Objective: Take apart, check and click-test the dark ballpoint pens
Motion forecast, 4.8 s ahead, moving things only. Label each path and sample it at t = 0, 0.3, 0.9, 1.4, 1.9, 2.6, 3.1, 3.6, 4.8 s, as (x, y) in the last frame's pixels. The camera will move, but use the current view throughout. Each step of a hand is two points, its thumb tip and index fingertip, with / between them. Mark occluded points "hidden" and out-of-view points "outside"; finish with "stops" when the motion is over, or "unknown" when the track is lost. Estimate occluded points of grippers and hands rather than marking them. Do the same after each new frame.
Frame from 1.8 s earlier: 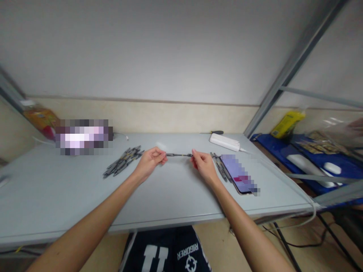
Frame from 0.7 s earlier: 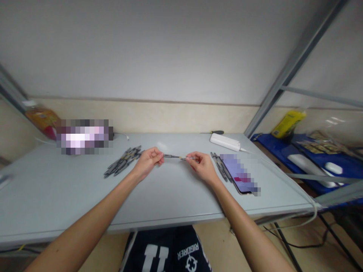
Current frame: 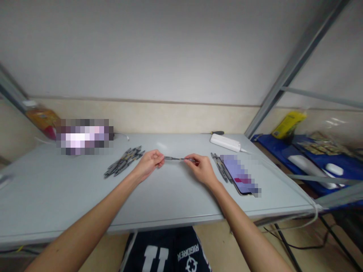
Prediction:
dark ballpoint pen: (178, 159) (178, 160) (179, 161) (179, 166) (179, 166) (180, 159) (182, 158) (201, 152) (201, 149)
left hand: (167, 156)/(161, 159) (168, 158)/(162, 159) (173, 163)/(170, 165) (174, 165)/(176, 170) (174, 163)/(175, 169) (171, 161)/(172, 160) (175, 165)/(175, 163) (169, 160)/(169, 159) (165, 160)/(166, 161)
right hand: (185, 160)/(184, 161) (186, 161)/(186, 166) (186, 158)/(185, 163) (181, 166)/(186, 169) (181, 167)/(185, 171) (183, 159)/(184, 160) (185, 155)/(186, 157) (207, 130)/(207, 143) (212, 126)/(209, 140)

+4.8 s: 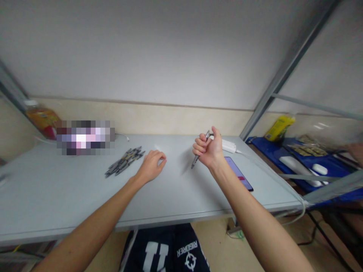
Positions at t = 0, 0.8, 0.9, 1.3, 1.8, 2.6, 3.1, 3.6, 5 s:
dark ballpoint pen: (200, 150) (200, 153) (200, 151) (199, 151) (197, 158) hidden hidden hidden hidden
left hand: (165, 161)/(166, 161) (165, 161)/(165, 161) (165, 161)/(165, 162) (165, 161)/(165, 162) (161, 159)/(162, 157) (162, 160)/(163, 159) (161, 160)/(163, 158) (161, 160)/(162, 158) (142, 155)/(142, 149)
right hand: (210, 128)/(208, 141) (206, 132)/(206, 140) (207, 131)/(206, 140) (210, 130)/(204, 139) (192, 147)/(188, 145) (206, 155)/(205, 156) (204, 156)/(206, 156) (207, 157)/(206, 157) (193, 161)/(192, 160)

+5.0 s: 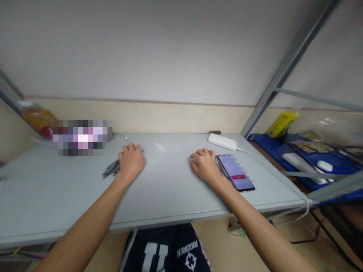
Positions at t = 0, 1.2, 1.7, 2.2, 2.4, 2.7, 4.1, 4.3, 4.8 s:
dark ballpoint pen: hidden (176, 161) (180, 156) (179, 161) (180, 161) (175, 171) (175, 163) (176, 162) (175, 160)
left hand: (140, 154)/(141, 148) (169, 160)/(170, 159) (167, 158)/(167, 156) (169, 158)/(169, 160) (170, 162)/(175, 156) (171, 166)/(171, 169) (171, 160)/(168, 169) (172, 160)/(168, 170) (169, 157)/(169, 162)
right hand: (193, 160)/(192, 159) (187, 161)/(185, 162) (196, 154)/(194, 161) (182, 165)/(185, 166) (182, 165)/(184, 171) (176, 175)/(184, 181) (179, 159)/(181, 162) stops

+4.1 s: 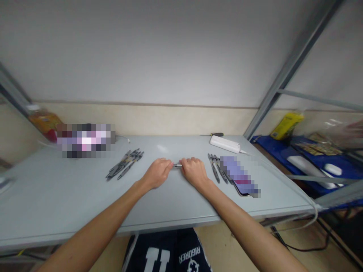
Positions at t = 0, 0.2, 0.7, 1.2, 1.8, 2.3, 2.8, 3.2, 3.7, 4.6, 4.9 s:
dark ballpoint pen: (177, 165) (177, 165) (177, 162) (176, 158) (177, 156) (177, 154) (178, 155) (178, 154) (178, 153) (180, 151) (180, 150)
left hand: (173, 163)/(169, 172) (173, 162)/(170, 173) (171, 160)/(171, 165) (167, 153)/(166, 155) (165, 153)/(165, 153) (165, 154)/(164, 154) (165, 153)/(164, 155) (166, 153)/(165, 155) (164, 152)/(164, 155) (162, 151)/(160, 152) (162, 152)/(160, 153)
right hand: (181, 162)/(183, 165) (181, 162)/(183, 165) (181, 163)/(185, 164) (183, 160)/(184, 163) (186, 158)/(186, 159) (188, 157)/(188, 152) (191, 153)/(188, 154) (190, 155)/(191, 151) (193, 154)/(192, 151) (199, 151)/(199, 148) (199, 151)/(199, 148)

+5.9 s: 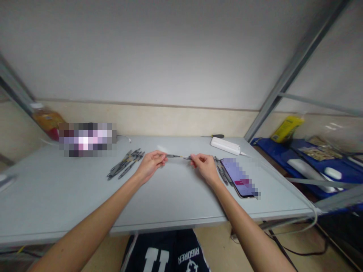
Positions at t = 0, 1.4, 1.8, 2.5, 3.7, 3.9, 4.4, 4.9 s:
right hand: (191, 155)/(191, 163) (192, 154)/(189, 162) (191, 154)/(191, 169) (188, 158)/(189, 166) (187, 159)/(186, 159) stops

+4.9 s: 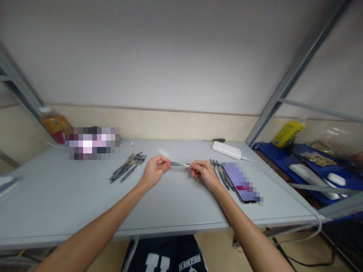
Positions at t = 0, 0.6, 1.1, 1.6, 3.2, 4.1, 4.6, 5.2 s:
dark ballpoint pen: (181, 165) (182, 166) (183, 165) (184, 166) (185, 169) (186, 165) (196, 161) (199, 163)
left hand: (172, 163)/(169, 164) (174, 165)/(170, 165) (176, 166)/(175, 168) (177, 168)/(176, 174) (177, 170)/(177, 175) (182, 174)/(176, 177) (170, 160)/(169, 164) (165, 162)/(165, 166)
right hand: (190, 165)/(190, 171) (191, 165)/(191, 170) (190, 161)/(192, 167) (190, 160)/(191, 168) (186, 160)/(191, 178) (199, 146)/(192, 159) (204, 139)/(203, 150) (205, 140)/(207, 150)

